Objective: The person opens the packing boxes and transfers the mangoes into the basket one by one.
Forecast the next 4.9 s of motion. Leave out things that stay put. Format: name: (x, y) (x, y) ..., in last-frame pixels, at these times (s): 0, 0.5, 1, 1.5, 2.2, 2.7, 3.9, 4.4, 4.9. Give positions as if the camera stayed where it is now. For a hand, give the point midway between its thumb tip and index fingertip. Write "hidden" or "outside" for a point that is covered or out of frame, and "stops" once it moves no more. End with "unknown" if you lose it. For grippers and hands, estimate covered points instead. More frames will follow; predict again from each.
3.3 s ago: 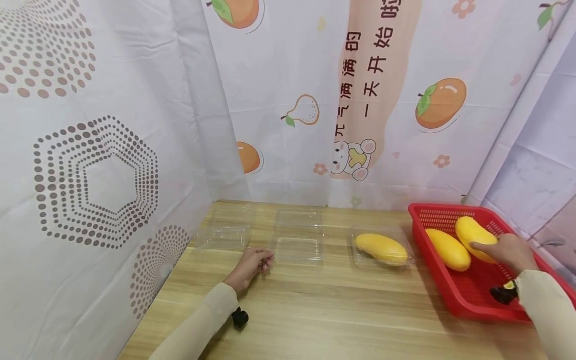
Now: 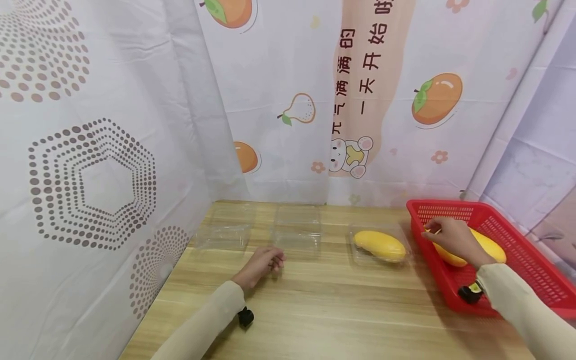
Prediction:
left hand: (282, 257) (305, 261) (322, 266) (340, 268) (349, 267) (354, 266) (356, 262) stops
right hand: (424, 236) (397, 239) (375, 249) (362, 259) (356, 263) (358, 261) stops

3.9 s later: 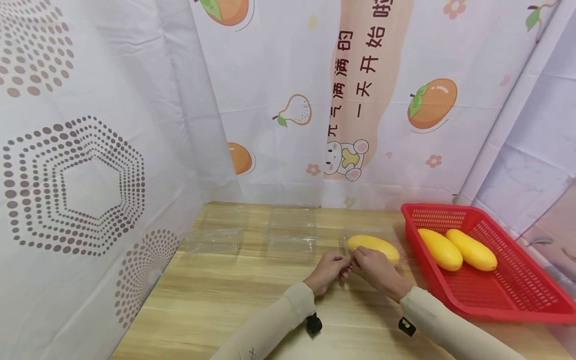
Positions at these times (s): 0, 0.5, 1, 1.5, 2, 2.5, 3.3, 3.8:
right hand: (353, 265) (354, 263) (355, 262) (368, 264) (377, 262) (379, 253) (397, 220) (404, 209)

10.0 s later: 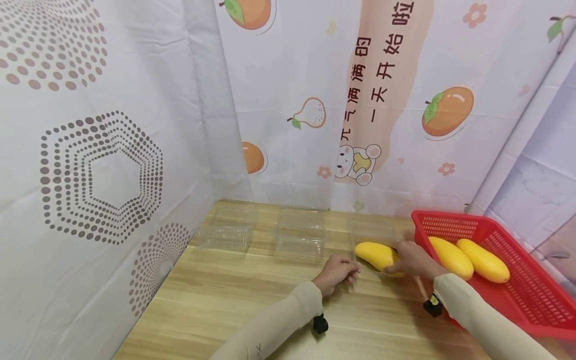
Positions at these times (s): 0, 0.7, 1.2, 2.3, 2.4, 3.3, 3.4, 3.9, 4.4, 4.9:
yellow mango: (380, 257) (381, 248) (386, 241) (400, 229) (402, 228) (414, 221) (415, 221) (426, 218) (437, 220) (450, 224)
right hand: (386, 267) (390, 255) (395, 248) (409, 238) (410, 237) (422, 233) (423, 232) (430, 229) (443, 231) (456, 238)

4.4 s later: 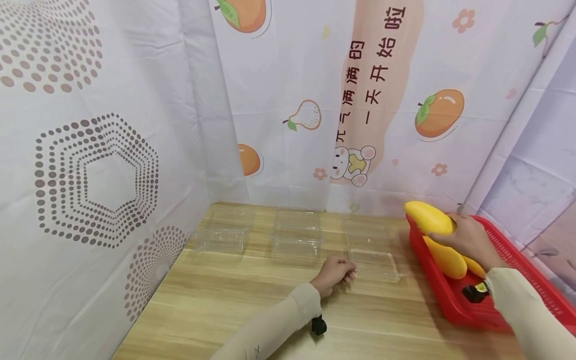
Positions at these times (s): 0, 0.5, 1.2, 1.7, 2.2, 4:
yellow mango: (431, 219) (443, 223) (465, 232) (481, 252) (480, 268) hidden
right hand: (436, 230) (449, 236) (476, 249) (496, 261) (492, 274) unknown

